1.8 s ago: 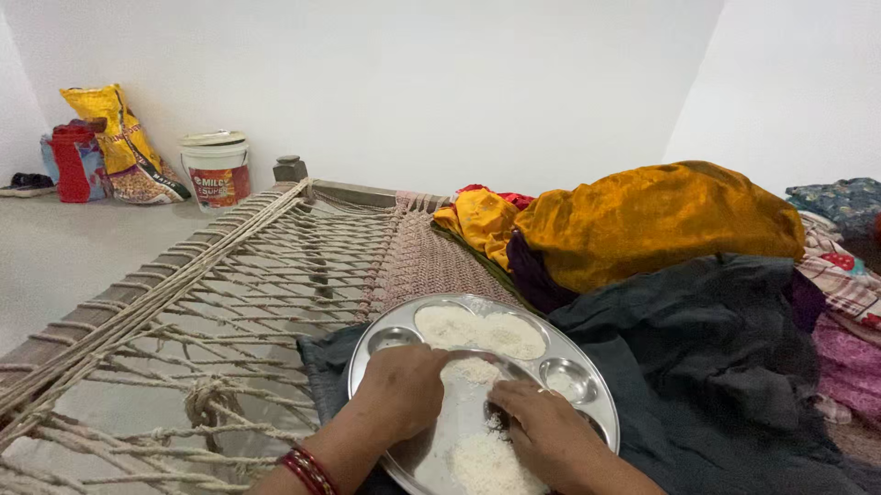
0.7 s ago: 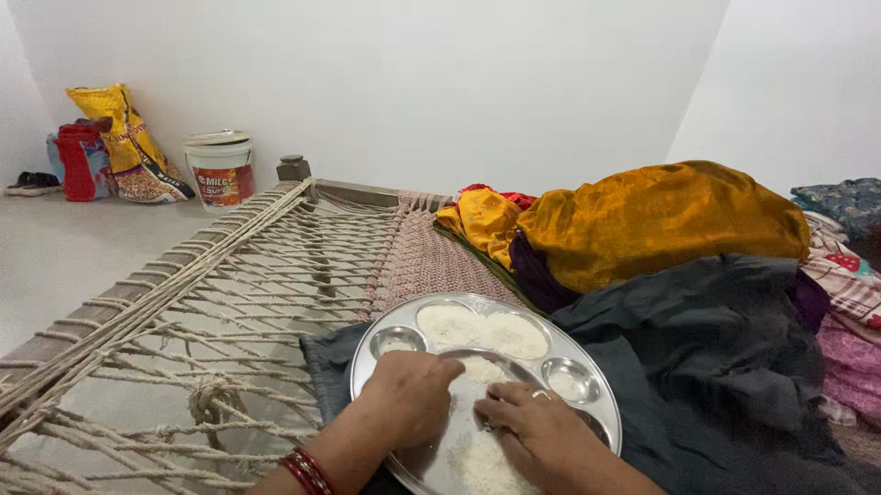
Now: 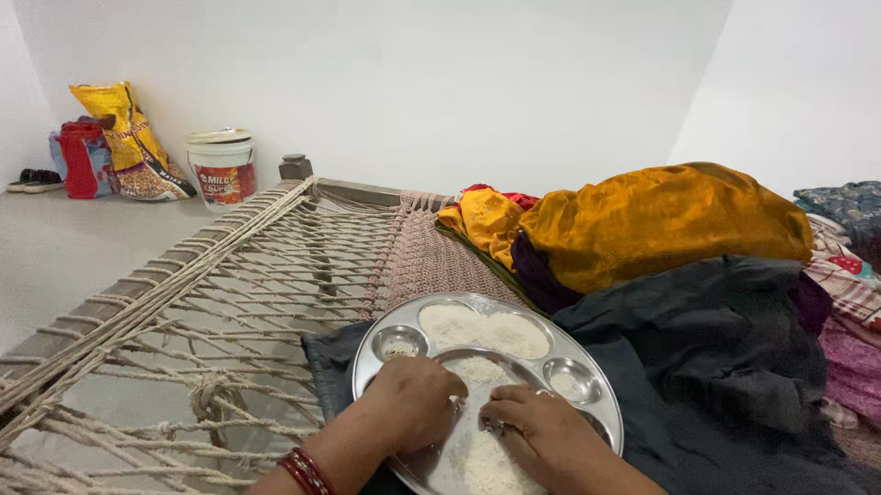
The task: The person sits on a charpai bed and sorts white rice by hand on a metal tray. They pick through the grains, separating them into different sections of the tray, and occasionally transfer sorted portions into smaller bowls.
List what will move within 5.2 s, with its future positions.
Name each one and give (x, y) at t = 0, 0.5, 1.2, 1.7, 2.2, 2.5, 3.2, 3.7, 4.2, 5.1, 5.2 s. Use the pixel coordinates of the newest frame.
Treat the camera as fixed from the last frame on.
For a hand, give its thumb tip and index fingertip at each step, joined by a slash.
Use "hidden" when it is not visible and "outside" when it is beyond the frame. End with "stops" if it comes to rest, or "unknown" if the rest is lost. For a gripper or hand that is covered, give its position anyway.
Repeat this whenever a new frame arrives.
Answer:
left hand: (448, 408)/(457, 405) (441, 405)/(448, 396) (438, 400)/(437, 401) (451, 389)/(431, 375) (417, 355)/(410, 349) (456, 423)/(448, 425) (454, 393)/(470, 359) (437, 365)/(451, 360) (454, 396)/(473, 378) (452, 415)/(475, 405) (451, 422)/(473, 419)
right hand: (500, 435)/(486, 418) (501, 435)/(487, 417) (503, 438)/(485, 416) (504, 436)/(484, 414) (515, 424)/(498, 403) (514, 429)/(496, 399) (522, 423)/(492, 398) (509, 426)/(485, 390) (524, 417)/(499, 380) (525, 402)/(502, 385) (527, 405)/(500, 383)

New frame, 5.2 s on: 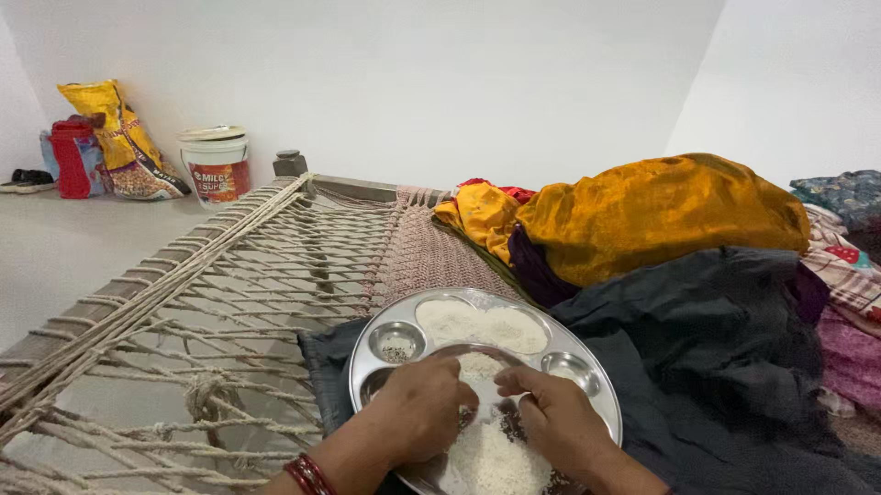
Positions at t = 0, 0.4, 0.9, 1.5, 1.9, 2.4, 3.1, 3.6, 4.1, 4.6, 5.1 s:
left hand: (448, 418)/(470, 415) (426, 385)/(428, 379) (440, 423)/(444, 409) (463, 420)/(478, 417) (449, 413)/(447, 413) (489, 415)/(507, 402) (436, 406)/(420, 405) (426, 369)/(401, 349) (437, 362)/(434, 359) (436, 364)/(423, 313) (453, 390)/(452, 386)
right hand: (525, 401)/(498, 378) (528, 399)/(499, 370) (543, 383)/(520, 364) (530, 387)/(507, 372) (524, 404)/(497, 378) (544, 383)/(521, 366) (525, 389)/(508, 379) (508, 406)/(491, 382) (508, 402)/(489, 366) (509, 407)/(488, 371) (508, 411)/(489, 365)

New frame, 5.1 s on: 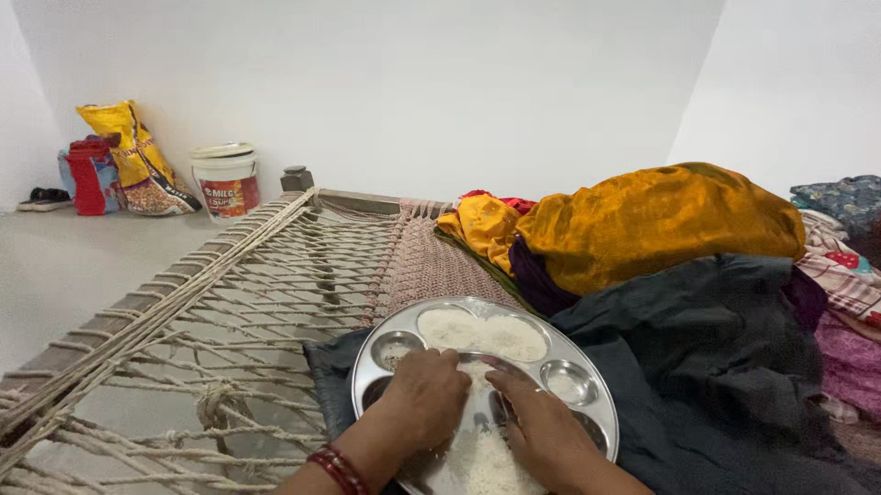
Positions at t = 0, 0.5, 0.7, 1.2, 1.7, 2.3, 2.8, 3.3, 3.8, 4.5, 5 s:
left hand: (455, 399)/(454, 395) (450, 414)/(454, 402) (455, 404)/(466, 388) (451, 417)/(457, 393) (449, 425)/(468, 419) (452, 424)/(458, 416) (452, 422)/(453, 416) (468, 414)/(471, 410) (454, 407)/(456, 405) (466, 417)/(465, 412) (409, 360)/(392, 351)
right hand: (511, 420)/(491, 373) (515, 413)/(492, 362) (516, 413)/(494, 358) (514, 417)/(492, 368) (508, 425)/(484, 395) (500, 433)/(487, 416) (494, 429)/(486, 419) (512, 422)/(489, 404) (498, 433)/(480, 407) (508, 429)/(489, 396) (518, 413)/(503, 389)

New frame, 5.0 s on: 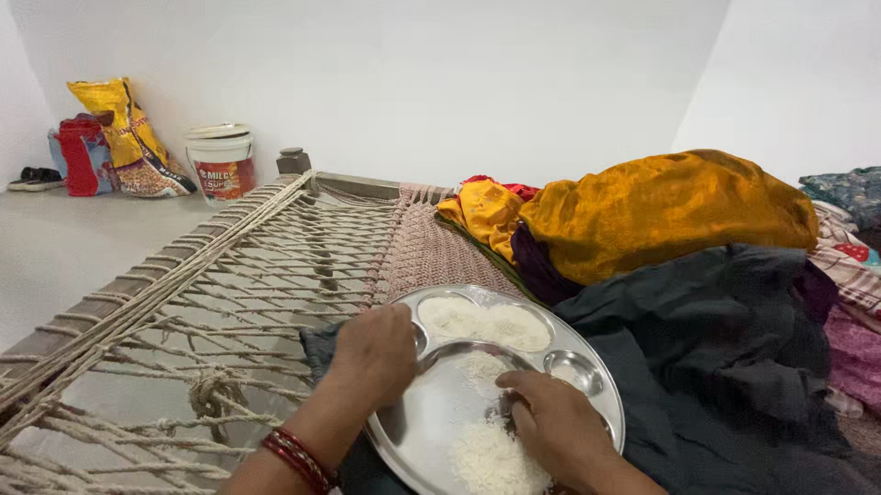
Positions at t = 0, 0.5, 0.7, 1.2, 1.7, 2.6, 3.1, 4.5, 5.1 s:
left hand: (409, 351)/(392, 341) (432, 385)/(445, 371) (458, 417)/(482, 404) (467, 413)/(474, 408) (462, 409)/(475, 399) (435, 389)/(450, 369) (444, 402)/(440, 394) (461, 410)/(468, 399) (462, 411)/(470, 407)
right hand: (518, 405)/(503, 381) (526, 393)/(511, 379) (526, 389)/(511, 374) (523, 402)/(505, 390) (521, 413)/(503, 401) (526, 416)/(498, 398) (524, 405)/(506, 391) (518, 411)/(500, 402) (519, 417)/(492, 401)

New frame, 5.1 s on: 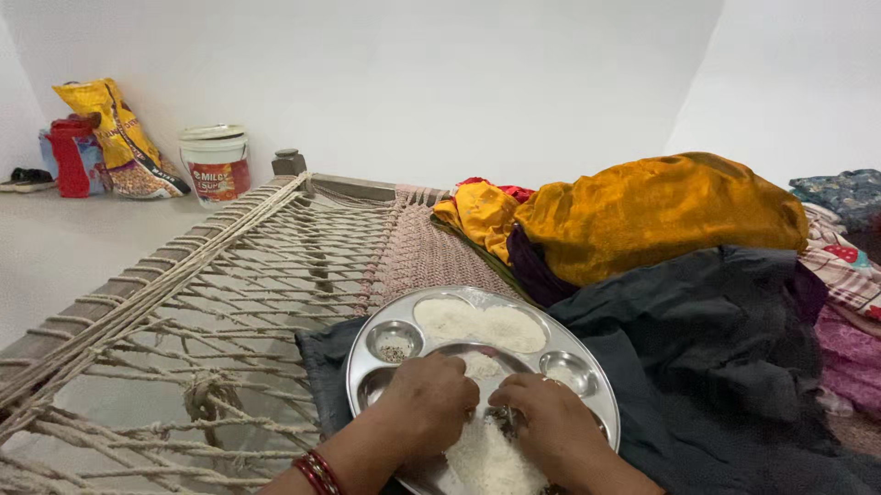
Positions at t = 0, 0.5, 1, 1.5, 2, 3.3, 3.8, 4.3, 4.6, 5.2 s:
left hand: (460, 412)/(468, 407) (431, 383)/(426, 374) (446, 412)/(460, 400) (448, 412)/(456, 406) (450, 410)/(462, 405) (457, 402)/(457, 402) (471, 408)/(466, 401) (398, 346)/(385, 342) (390, 352)/(390, 342) (441, 405)/(436, 402)
right hand: (517, 417)/(489, 401) (516, 418)/(488, 382) (513, 407)/(488, 389) (513, 422)/(482, 393) (505, 425)/(486, 406) (503, 425)/(489, 401) (506, 416)/(497, 401) (522, 398)/(501, 383) (519, 392)/(501, 384) (525, 389)/(501, 378)

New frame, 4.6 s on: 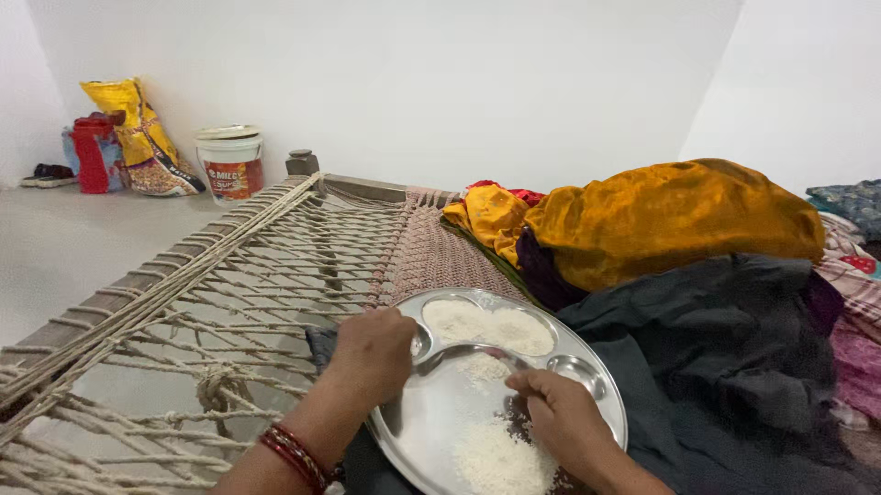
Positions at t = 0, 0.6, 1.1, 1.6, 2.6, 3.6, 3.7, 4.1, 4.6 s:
left hand: (401, 353)/(401, 343) (452, 407)/(446, 404) (450, 394)/(466, 382) (464, 418)/(455, 414) (449, 390)/(465, 366) (455, 419)/(470, 406) (451, 404)/(469, 385) (466, 416)/(485, 411) (462, 415)/(486, 406)
right hand: (529, 397)/(511, 388) (535, 394)/(511, 382) (532, 404)/(506, 390) (539, 400)/(510, 371) (530, 413)/(499, 375) (536, 407)/(512, 367) (534, 417)/(499, 390) (538, 402)/(509, 369) (539, 414)/(509, 380)

